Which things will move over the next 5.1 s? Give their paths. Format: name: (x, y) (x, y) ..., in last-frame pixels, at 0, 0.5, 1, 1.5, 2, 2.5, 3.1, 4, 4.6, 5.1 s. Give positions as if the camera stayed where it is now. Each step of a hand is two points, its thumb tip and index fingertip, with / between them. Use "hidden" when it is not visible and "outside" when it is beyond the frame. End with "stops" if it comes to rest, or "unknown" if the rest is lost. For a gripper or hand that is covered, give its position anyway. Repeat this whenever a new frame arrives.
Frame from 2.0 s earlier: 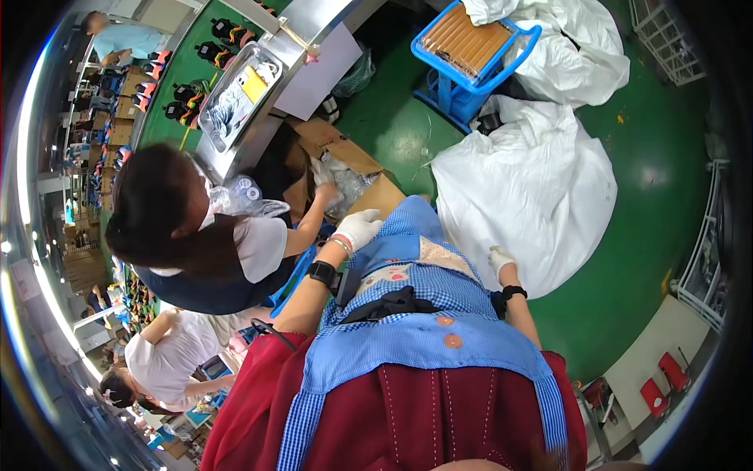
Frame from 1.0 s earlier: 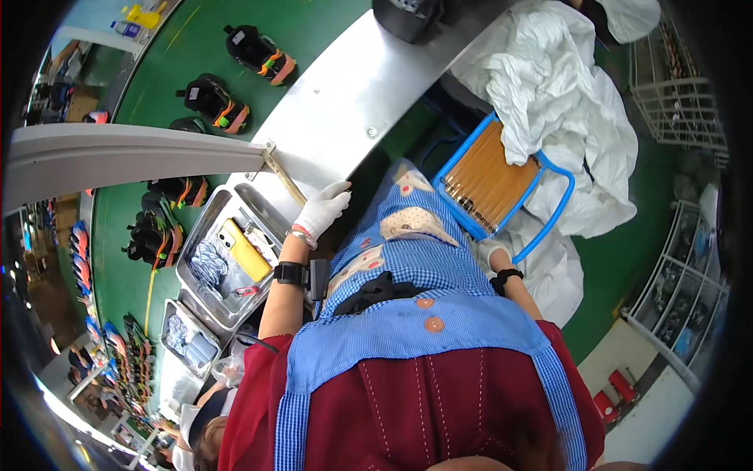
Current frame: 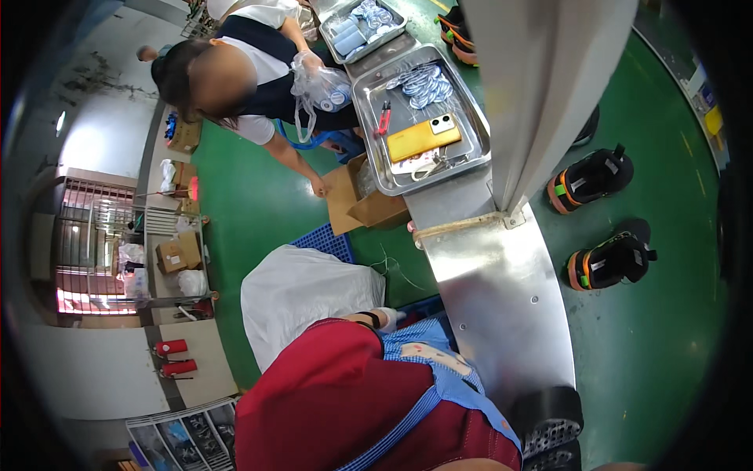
black sneaker with orange and green sole: (609, 259) (609, 259) (609, 259) (609, 259) (609, 259) (609, 259) (625, 268) (625, 207) (617, 210) (617, 210)
left hand: (395, 332)/(404, 317) (373, 342)/(371, 339) (365, 304)/(361, 303) (455, 285)/(458, 282) (475, 307)/(480, 307) (457, 313)/(453, 317) (585, 295)/(606, 285) (594, 236)/(617, 219) (554, 391)/(584, 370) (505, 465)/(547, 466)
right hand: (505, 360)/(505, 354) (460, 377)/(458, 373) (452, 416)/(451, 413) (466, 397)/(465, 396) (481, 381)/(480, 382) (494, 364)/(495, 364) (497, 383)/(503, 377) (494, 374)/(498, 371) (492, 406)/(498, 399) (535, 468)/(547, 469)

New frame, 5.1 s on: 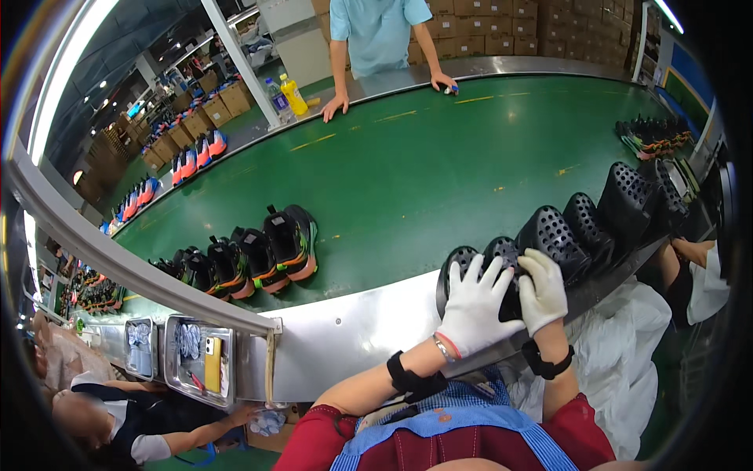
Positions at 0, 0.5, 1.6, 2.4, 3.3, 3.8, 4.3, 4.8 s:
short stack of black perforated shoe inserts: (456, 278) (453, 269) (443, 304) (448, 297) stops
short stack of black perforated shoe inserts: (504, 266) (502, 269) (494, 291) stops
left hand: (518, 321)/(511, 265) (487, 303)/(496, 266) (414, 303)/(418, 276) (414, 303)/(414, 275) (411, 302)/(415, 276) (413, 300)/(416, 274) (413, 299)/(416, 273) (404, 296)/(400, 279)
right hand: (525, 277)/(524, 261) (509, 292)/(517, 259) (525, 309)/(509, 299) (523, 308)/(509, 297) (523, 308)/(509, 298) (524, 308)/(510, 297) (522, 309)/(510, 297) (512, 311)/(505, 295)

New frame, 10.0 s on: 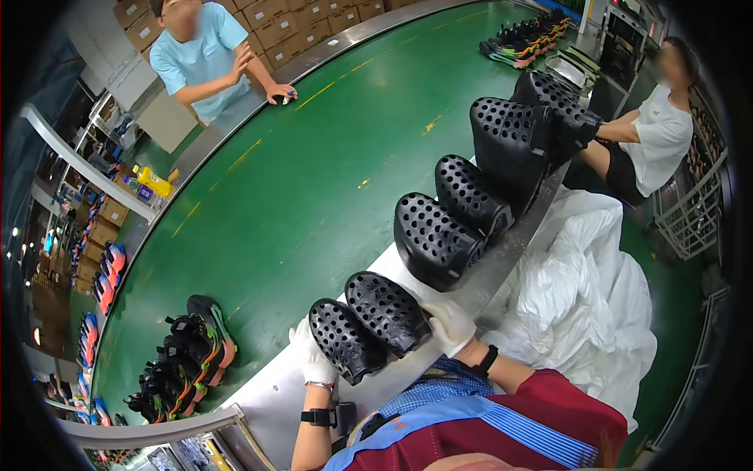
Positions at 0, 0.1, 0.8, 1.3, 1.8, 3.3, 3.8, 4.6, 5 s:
right hand: (432, 321)/(424, 305) (432, 321)/(423, 305) (432, 320)/(425, 305) (431, 320)/(424, 305) (431, 321)/(424, 305) (432, 320)/(424, 306) (428, 319)/(422, 304) (434, 324)/(427, 308) (466, 299)/(461, 286)

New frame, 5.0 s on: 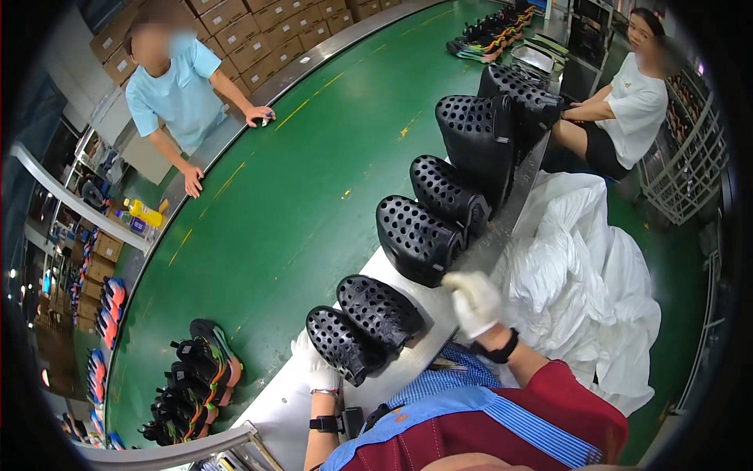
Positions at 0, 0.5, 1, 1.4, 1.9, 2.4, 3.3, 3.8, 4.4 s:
left hand: (327, 339)/(320, 327) (332, 333)/(323, 322) (324, 328)/(321, 319) (324, 335)/(322, 322) (326, 338)/(323, 324) (325, 321)/(322, 311) stops
right hand: (457, 291)/(451, 279) (495, 105)/(500, 73) (487, 101)/(494, 84) (506, 112)/(506, 89) (530, 133)/(506, 100) (534, 121)/(501, 99) (451, 315)/(449, 310) (441, 308)/(438, 304) (428, 306)/(429, 303)

